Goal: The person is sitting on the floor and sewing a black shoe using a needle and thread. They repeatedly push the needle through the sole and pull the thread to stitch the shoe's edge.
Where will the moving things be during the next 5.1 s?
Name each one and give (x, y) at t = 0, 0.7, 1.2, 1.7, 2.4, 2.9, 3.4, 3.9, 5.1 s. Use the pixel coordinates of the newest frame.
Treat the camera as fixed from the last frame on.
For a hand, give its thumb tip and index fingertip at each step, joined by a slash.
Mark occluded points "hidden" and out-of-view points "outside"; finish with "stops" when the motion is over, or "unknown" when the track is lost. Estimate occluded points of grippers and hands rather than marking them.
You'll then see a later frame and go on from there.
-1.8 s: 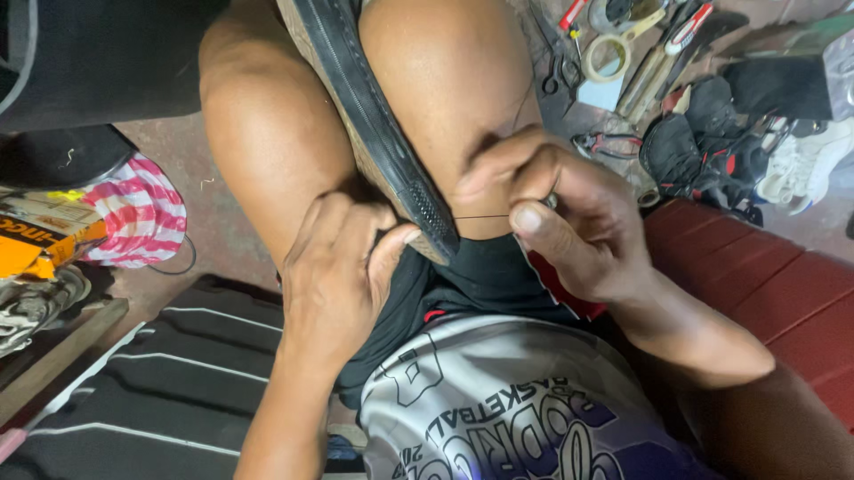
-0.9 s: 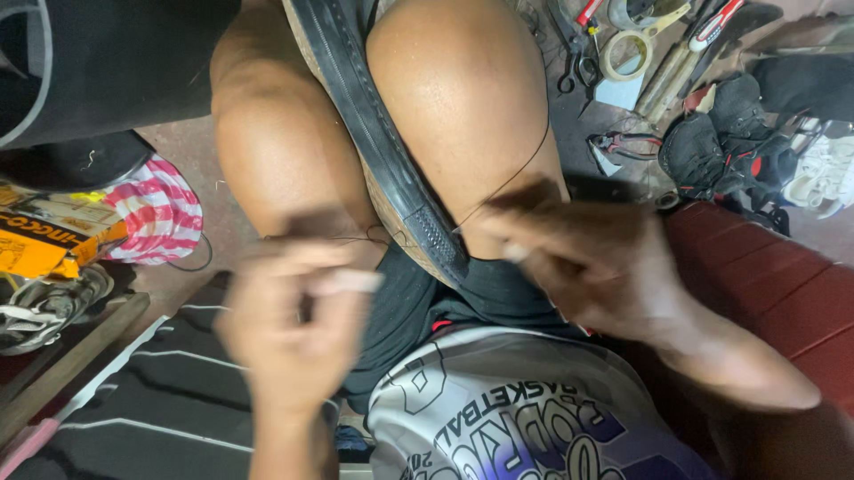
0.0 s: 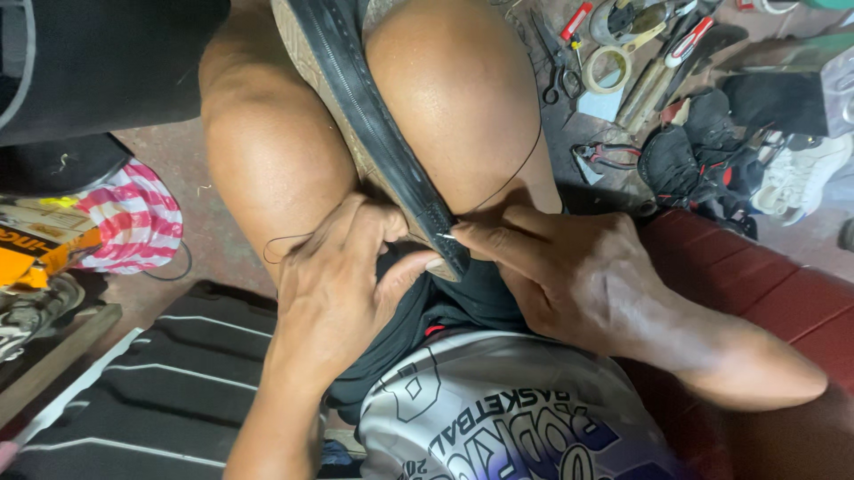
black shoe with brown sole: (360, 120) (371, 129) (366, 160) (372, 157) (392, 136) (366, 123) (353, 132) (356, 113) (355, 133)
stitching awl with yellow handle: (460, 239) (455, 238) (510, 214) (505, 225) (463, 230) (485, 219) (563, 211) (492, 289) (578, 174)
black thread: (510, 180) (298, 236) (311, 251) (425, 234) (430, 226) (478, 216) (497, 207) (473, 238) (515, 190)
left hand: (436, 256)/(393, 229) (429, 258)/(395, 223) (410, 275)/(368, 273) (385, 248)/(386, 240) (420, 240)/(398, 227) (463, 256)/(404, 227) (466, 253)/(398, 211) (448, 256)/(446, 241) (490, 284)/(400, 171)
right hand: (509, 258)/(464, 224) (482, 242)/(454, 233) (496, 219)/(501, 214) (491, 229)/(493, 222) (498, 235)/(481, 230) (468, 235)/(531, 219) (529, 223)/(599, 204) (489, 329)/(478, 251) (616, 206)/(594, 166)

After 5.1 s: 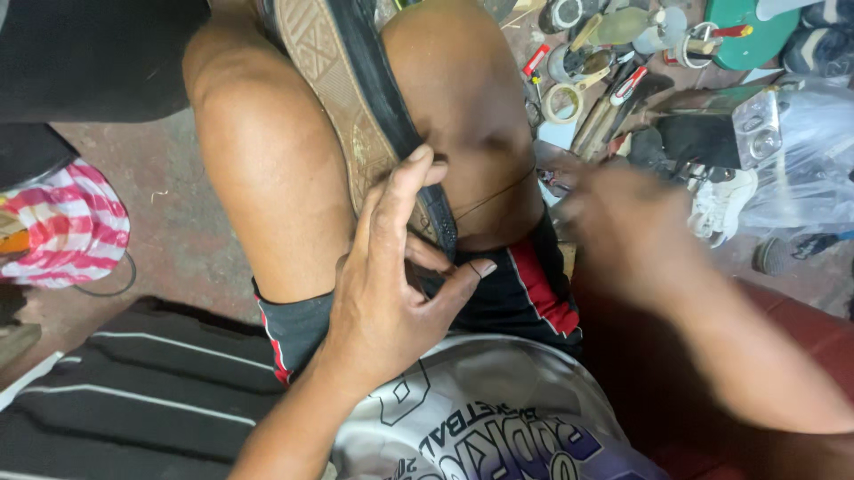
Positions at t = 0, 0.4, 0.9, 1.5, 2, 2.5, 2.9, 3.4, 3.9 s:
black shoe with brown sole: (367, 113) (374, 122) (381, 124) (386, 121) (383, 117) (382, 112) (385, 103) (383, 105) (389, 98)
stitching awl with yellow handle: (554, 180) (532, 217) (484, 226) (482, 227) (478, 228) (461, 211) (464, 206) (454, 214) (473, 209)
black thread: (494, 196) (477, 203) (521, 174) (360, 232) (375, 221) (326, 170) (540, 163) (550, 163) (562, 155)
left hand: (484, 266)/(416, 142) (422, 244)/(399, 218) (345, 248)/(335, 235) (357, 258)/(322, 279) (372, 254)/(352, 215) (415, 234)/(394, 236) (423, 228)/(411, 221) (425, 223)/(395, 256) (364, 228)/(366, 236)
right hand: (585, 210)/(568, 172) (515, 235)/(506, 176) (435, 244)/(448, 180) (428, 246)/(448, 191) (443, 265)/(467, 162) (430, 271)/(443, 167) (438, 262)/(447, 157) (434, 265)/(434, 162) (456, 256)/(464, 187)

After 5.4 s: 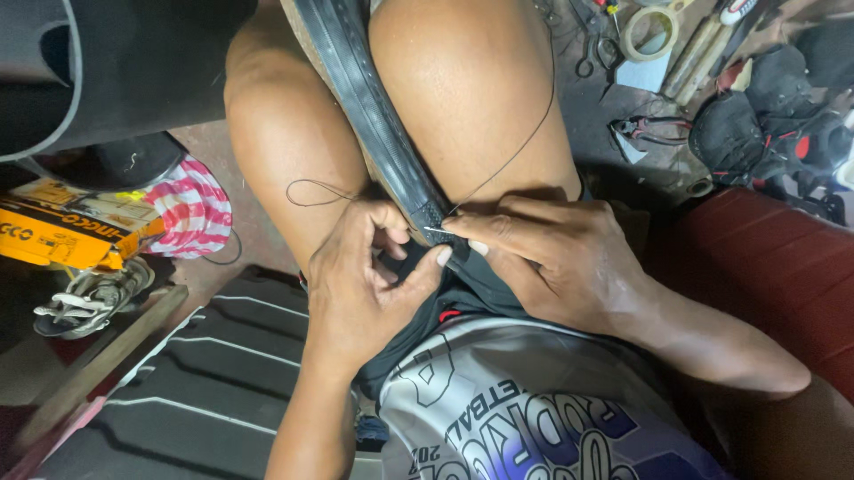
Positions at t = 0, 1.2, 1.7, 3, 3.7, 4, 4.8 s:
black shoe with brown sole: (367, 107) (364, 118) (373, 120) (404, 128) (372, 139) (369, 142) (363, 143)
stitching awl with yellow handle: (451, 233) (457, 225) (489, 210) (531, 212) (452, 229) (443, 236) (590, 203)
black thread: (514, 157) (331, 186) (348, 175) hidden (429, 227) (423, 231) (509, 212)
left hand: (443, 251)/(397, 233) (442, 249)/(397, 214) (442, 246)/(403, 211) (344, 259)/(366, 271) (419, 240)/(406, 238) (417, 242)/(400, 231) (465, 256)/(384, 215)
right hand: (493, 245)/(455, 219) (498, 225)/(461, 217) (485, 219)/(482, 210) (515, 215)/(519, 210) (474, 228)/(462, 223) (455, 250)/(477, 248) (543, 204)/(614, 200)

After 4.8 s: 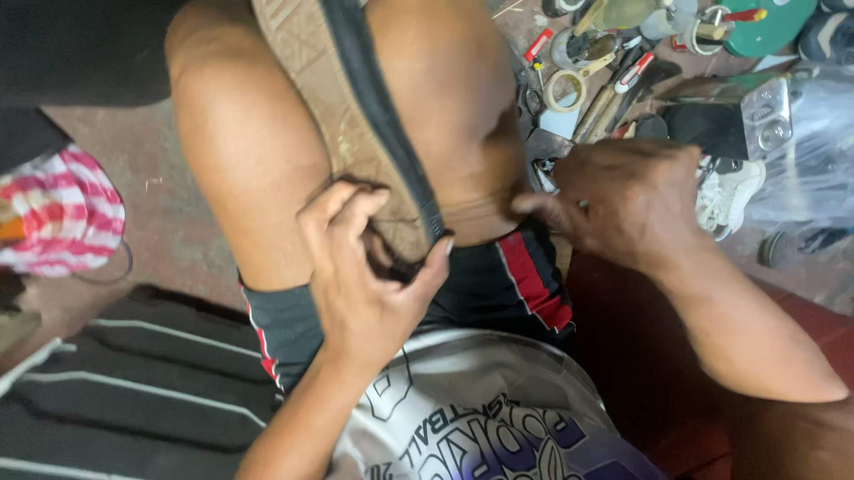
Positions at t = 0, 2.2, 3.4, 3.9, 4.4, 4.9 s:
black shoe with brown sole: (354, 120) (352, 108) (360, 117) (361, 117) (358, 117) (363, 102)
stitching awl with yellow handle: (554, 197) hidden (461, 212) (463, 227) (461, 222) (443, 206)
black thread: (474, 211) (479, 173) (500, 136) (504, 144) (326, 231) (511, 132)
left hand: (442, 243)/(373, 193) (457, 271)/(391, 151) (379, 249)/(368, 240) (378, 259)/(338, 266) (285, 251)/(264, 222) (409, 235)/(390, 234)
right hand: (515, 196)/(571, 196) (779, 34)/(776, 35) (415, 245)/(431, 174) (421, 239)/(434, 176) (428, 261)/(445, 152) (422, 269)/(435, 163)

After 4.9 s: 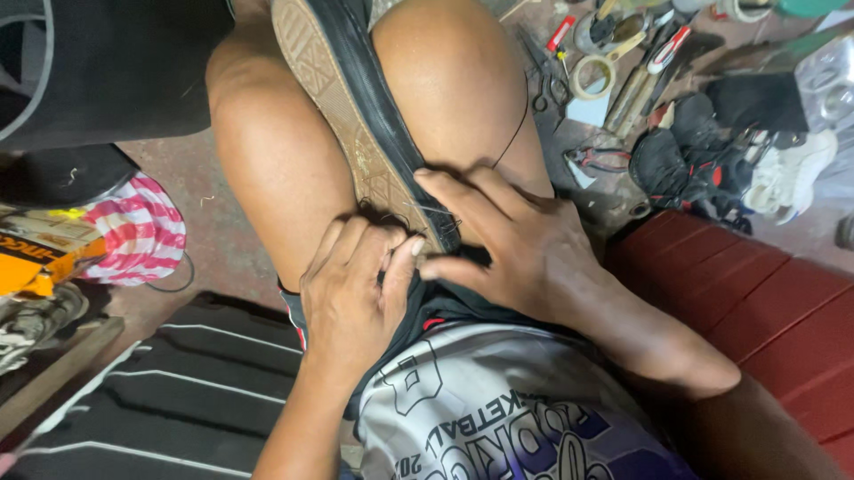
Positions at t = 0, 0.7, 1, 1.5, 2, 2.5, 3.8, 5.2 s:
black shoe with brown sole: (363, 120) (355, 114) (363, 121) (369, 124) (375, 128) (393, 129) (375, 121) (378, 163)
stitching awl with yellow handle: (447, 215) (450, 220) (483, 219) (560, 195) (497, 214) (618, 190) (460, 226) (526, 200)
black thread: (514, 137) (511, 144) (520, 138) (496, 222) (522, 138) (352, 231) (519, 179) (290, 228)
left hand: (416, 244)/(396, 243) (422, 242)/(384, 219) (390, 252)/(357, 254) (425, 245)/(401, 220) (441, 251)/(399, 251) (222, 226)/(221, 233) (444, 245)/(406, 222) (419, 267)/(386, 248)
right hand: (430, 276)/(436, 173) (427, 260)/(418, 174) (449, 259)/(458, 195) (548, 200)/(530, 225) (466, 221)/(484, 240) (598, 163)/(561, 178) (503, 241)/(469, 214) (511, 208)/(510, 208)

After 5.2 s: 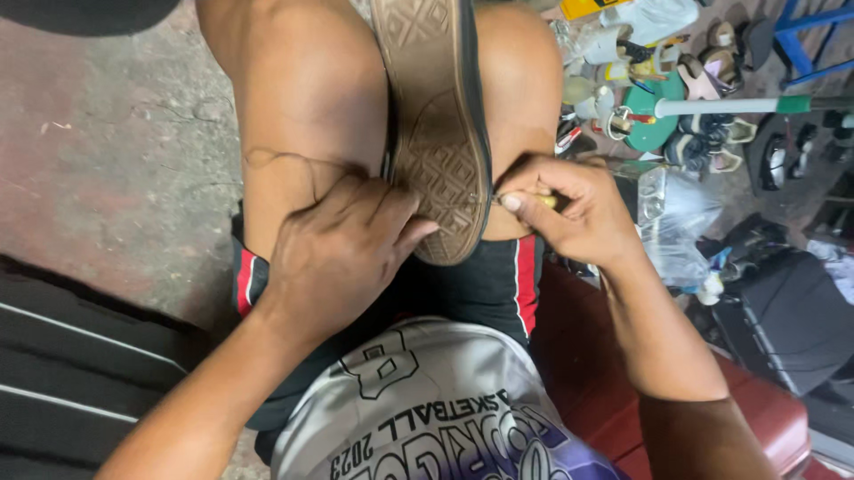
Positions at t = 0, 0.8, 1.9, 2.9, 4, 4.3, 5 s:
black shoe with brown sole: (436, 113) (439, 104) (437, 98) (429, 89) (464, 63) (464, 68) (461, 94)
stitching awl with yellow handle: (523, 200) (521, 206) (496, 204) (474, 196) (534, 212) (525, 208) (548, 228)
black thread: (287, 157) (448, 193) (458, 196) (435, 196) (520, 208) (505, 205) (497, 205)
left hand: (439, 231)/(412, 204) (403, 191)/(400, 184) (419, 183)/(432, 174) (435, 202)/(428, 190) (526, 217)/(530, 192) (510, 212)/(508, 195) (422, 160)/(429, 153)
right hand: (508, 204)/(505, 205) (506, 203)/(502, 196) (507, 210)/(501, 198) (478, 212)/(506, 207) (523, 225)/(570, 223) (511, 223)/(560, 222) (517, 226)/(520, 226)

